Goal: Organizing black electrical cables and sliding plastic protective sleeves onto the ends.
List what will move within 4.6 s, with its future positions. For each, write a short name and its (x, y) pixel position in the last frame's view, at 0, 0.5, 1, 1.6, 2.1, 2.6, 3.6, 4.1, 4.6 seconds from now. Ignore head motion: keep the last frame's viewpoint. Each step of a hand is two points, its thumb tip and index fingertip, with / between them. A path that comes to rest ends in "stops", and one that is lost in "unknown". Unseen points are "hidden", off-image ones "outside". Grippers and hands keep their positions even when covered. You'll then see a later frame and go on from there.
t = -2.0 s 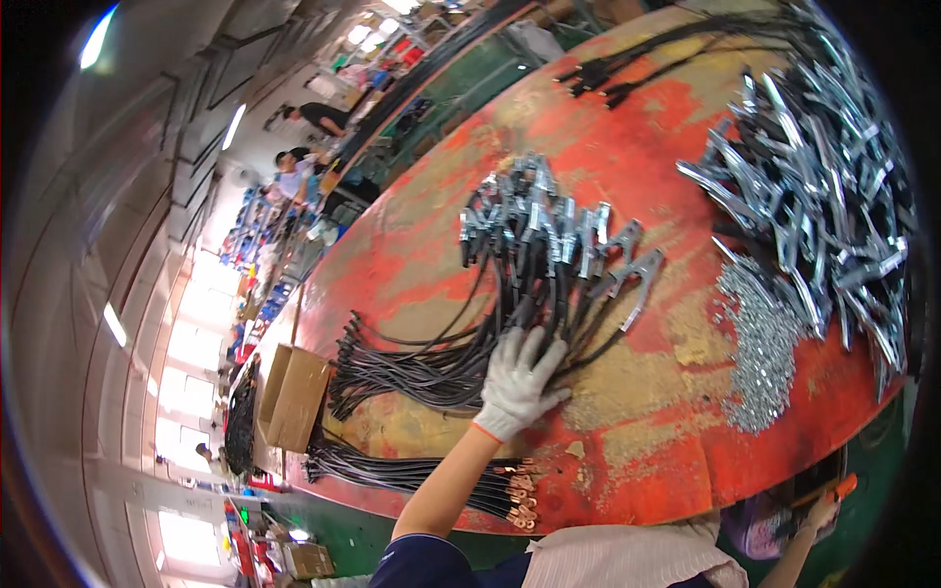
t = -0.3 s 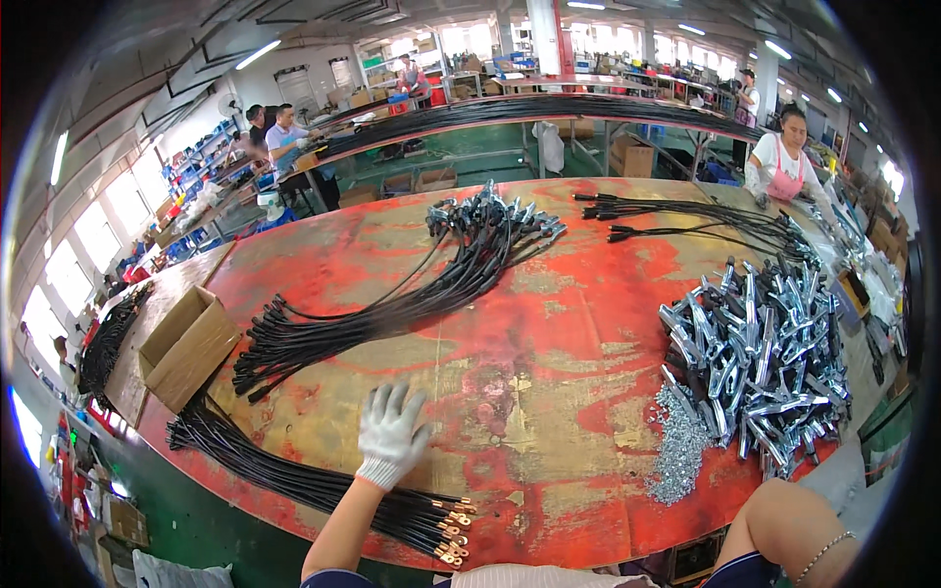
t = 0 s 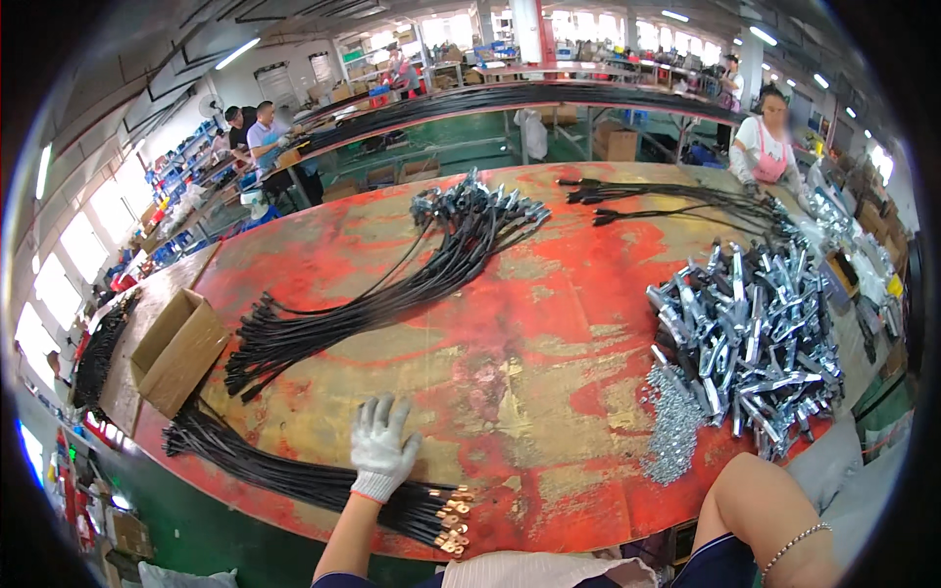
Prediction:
black cable bundle with copper lugs: (306, 482) (306, 482) (306, 482) (306, 482) (306, 482) (326, 482) (313, 475) stops
left hand: (417, 435)/(405, 400) (410, 438)/(398, 403) (420, 435)/(408, 398) (425, 432)/(410, 393) (393, 470)/(374, 428) (369, 525)/(372, 459) (379, 527)/(365, 473) stops

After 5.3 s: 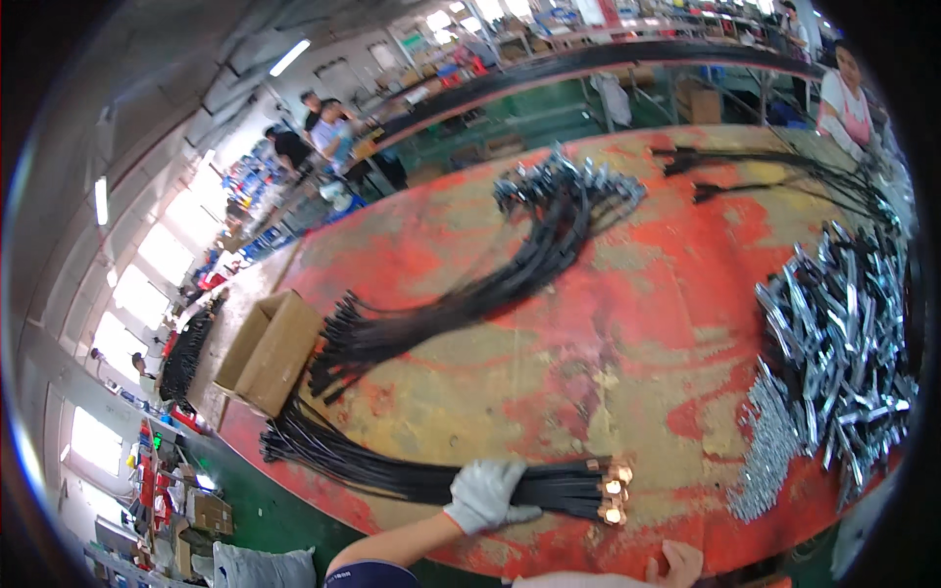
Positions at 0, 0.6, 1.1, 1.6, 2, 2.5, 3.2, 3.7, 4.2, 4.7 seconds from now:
black cable bundle with copper lugs: (434, 484) (449, 483) (431, 501) (384, 482) stops
cardboard box of black sleeves: (269, 351) (269, 351) (269, 351) (269, 351) (269, 351) (258, 348) (331, 312) (496, 284) (478, 281) (478, 281)
left hand: (534, 510)/(520, 463) (531, 508)/(523, 457) (549, 522)/(537, 476) (244, 395)/(245, 403) (244, 371)/(259, 374) (279, 424)/(268, 425) (312, 422)/(312, 416) (408, 351)/(412, 340) (433, 512)/(434, 468) (434, 511)/(430, 471)
right hand: (651, 557)/(665, 544) (645, 562)/(663, 549) (660, 543)/(681, 520) outside outside (557, 573)/(567, 571) (539, 521)/(572, 506) (522, 413)/(552, 405) (514, 316)/(523, 302) (528, 286)/(549, 275)

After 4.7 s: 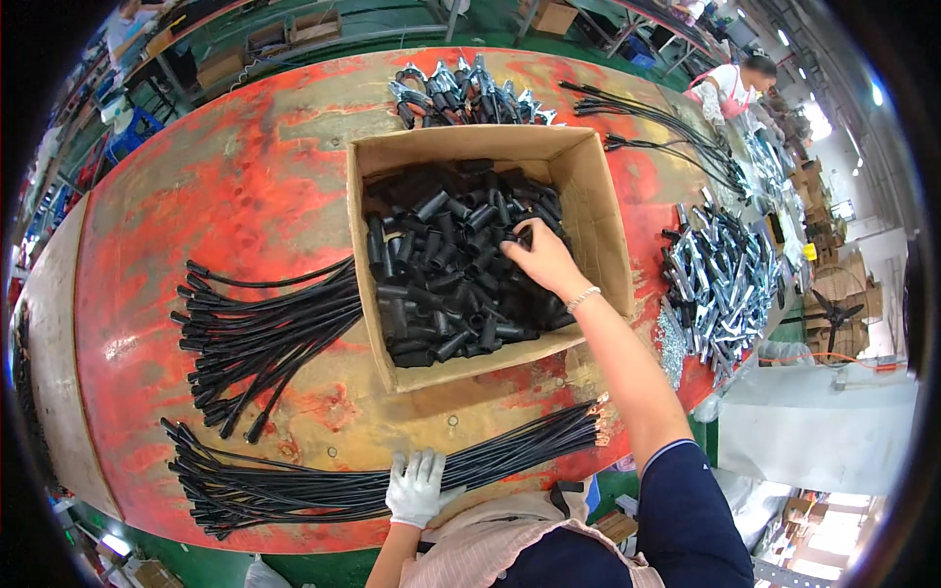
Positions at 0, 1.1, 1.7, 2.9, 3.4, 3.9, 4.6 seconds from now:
black cable bundle with copper lugs: (390, 490) (390, 490) (390, 490) (390, 490) (390, 490) (404, 486) (438, 463)
handful of black plastic sleeves: hidden hidden hidden (498, 263) (499, 239) (621, 268) (551, 481)
left hand: (461, 488)/(439, 457) (463, 493)/(441, 458) (466, 493)/(442, 458) (459, 489)/(440, 460) (461, 488)/(441, 458) (457, 487)/(438, 457) (506, 465)/(505, 430)
right hand: (510, 245)/(523, 229) (500, 231)/(522, 219) (532, 242)/(541, 233) (510, 268)/(484, 262) (499, 251)/(477, 226) (595, 275)/(605, 252) (545, 477)/(546, 463)

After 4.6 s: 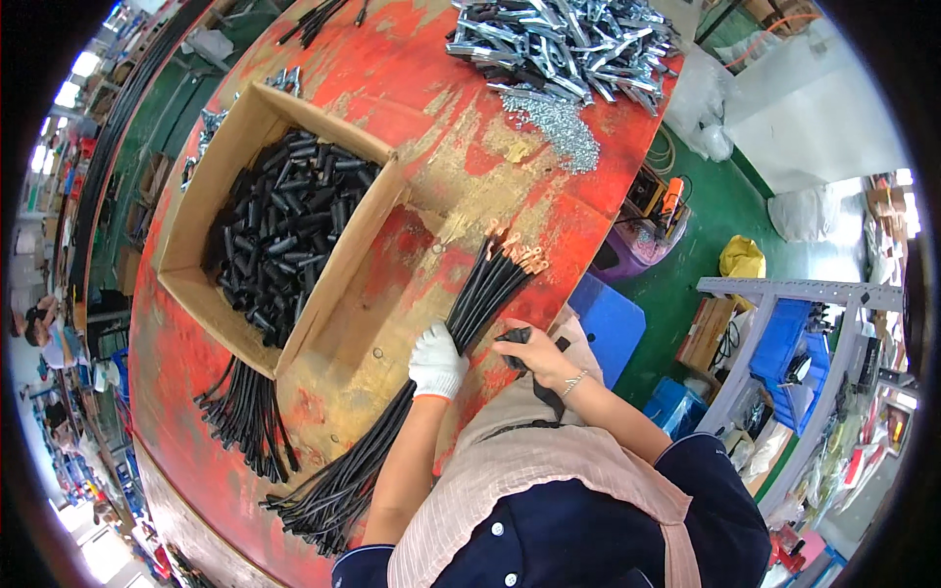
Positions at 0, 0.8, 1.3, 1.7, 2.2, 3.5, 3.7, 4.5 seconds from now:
black cable bundle with copper lugs: (412, 394) (428, 394) (413, 395) (400, 408) (405, 418) (403, 405) stops
handful of black plastic sleeves: (515, 344) (488, 345) (483, 357) (546, 289) (505, 293) (560, 234) (547, 245) (546, 263)
left hand: (464, 357)/(436, 327) (463, 376)/(441, 341) (462, 380)/(454, 348) (447, 380)/(439, 341) (454, 359)/(438, 324) (446, 382)/(426, 347) stops
right hand: (496, 347)/(501, 329) (469, 360)/(464, 329) (470, 385)/(465, 339) (530, 292)/(527, 264) (489, 305)/(480, 285) (555, 224)/(548, 210) (545, 229)/(542, 232) (525, 271)/(527, 239)

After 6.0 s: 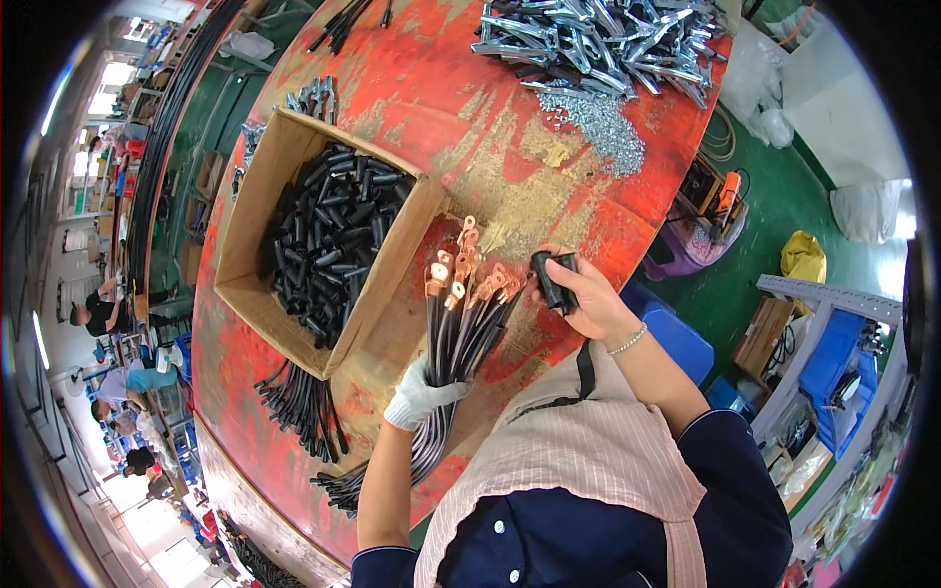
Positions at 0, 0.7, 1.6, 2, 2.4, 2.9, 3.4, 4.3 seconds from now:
handful of black plastic sleeves: (554, 278) (562, 263) (566, 287) (573, 254) (582, 260) (584, 258) (583, 278) (518, 322)
right hand: (550, 264)/(538, 255) (558, 242)/(559, 241) (558, 278)/(546, 260) (575, 233)/(566, 224) (562, 260)/(560, 238) (565, 260)/(569, 242) (563, 283)/(560, 257) (494, 338)/(498, 319)

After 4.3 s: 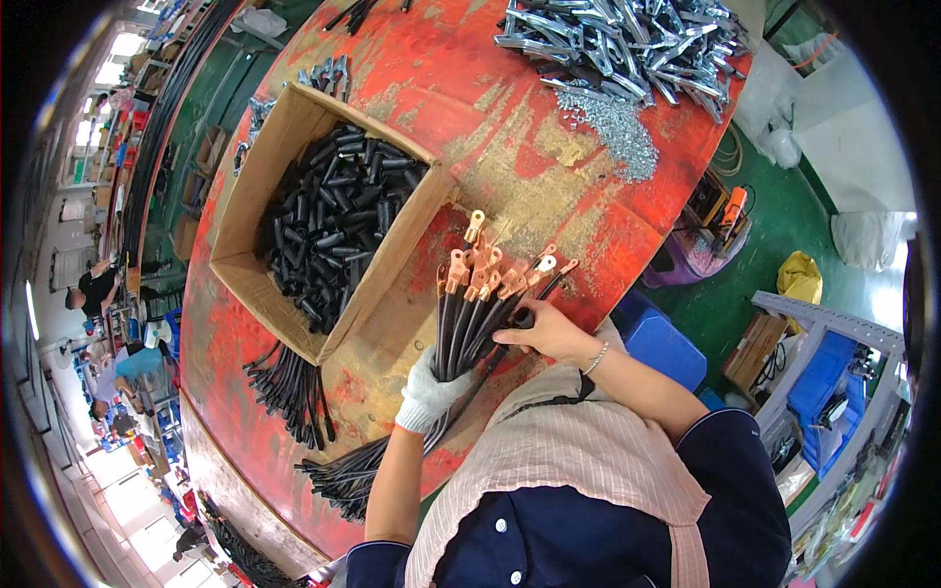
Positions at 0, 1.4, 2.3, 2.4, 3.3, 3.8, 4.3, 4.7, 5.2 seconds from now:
black cable bundle with copper lugs: (441, 397) (437, 393) (424, 427) (427, 430) (420, 422) (439, 388) stops
handful of black plastic sleeves: (520, 319) (554, 253) (553, 262) (553, 263) (559, 247) (562, 236) (547, 258) (551, 264) hidden
left hand: (470, 372)/(460, 350) (468, 371)/(461, 346) (476, 366)/(467, 335) (476, 366)/(467, 337) (469, 358)/(457, 327) (472, 371)/(459, 340) (470, 370)/(448, 339) (470, 363)/(444, 335) (469, 355)/(441, 328)
right hand: (496, 334)/(499, 315) (533, 254)/(534, 237) (554, 257)/(548, 233) (536, 273)/(540, 249) (525, 259)/(519, 235) (571, 232)/(562, 218) (561, 255)/(551, 225) (554, 269)/(554, 244) (499, 349)/(498, 327)

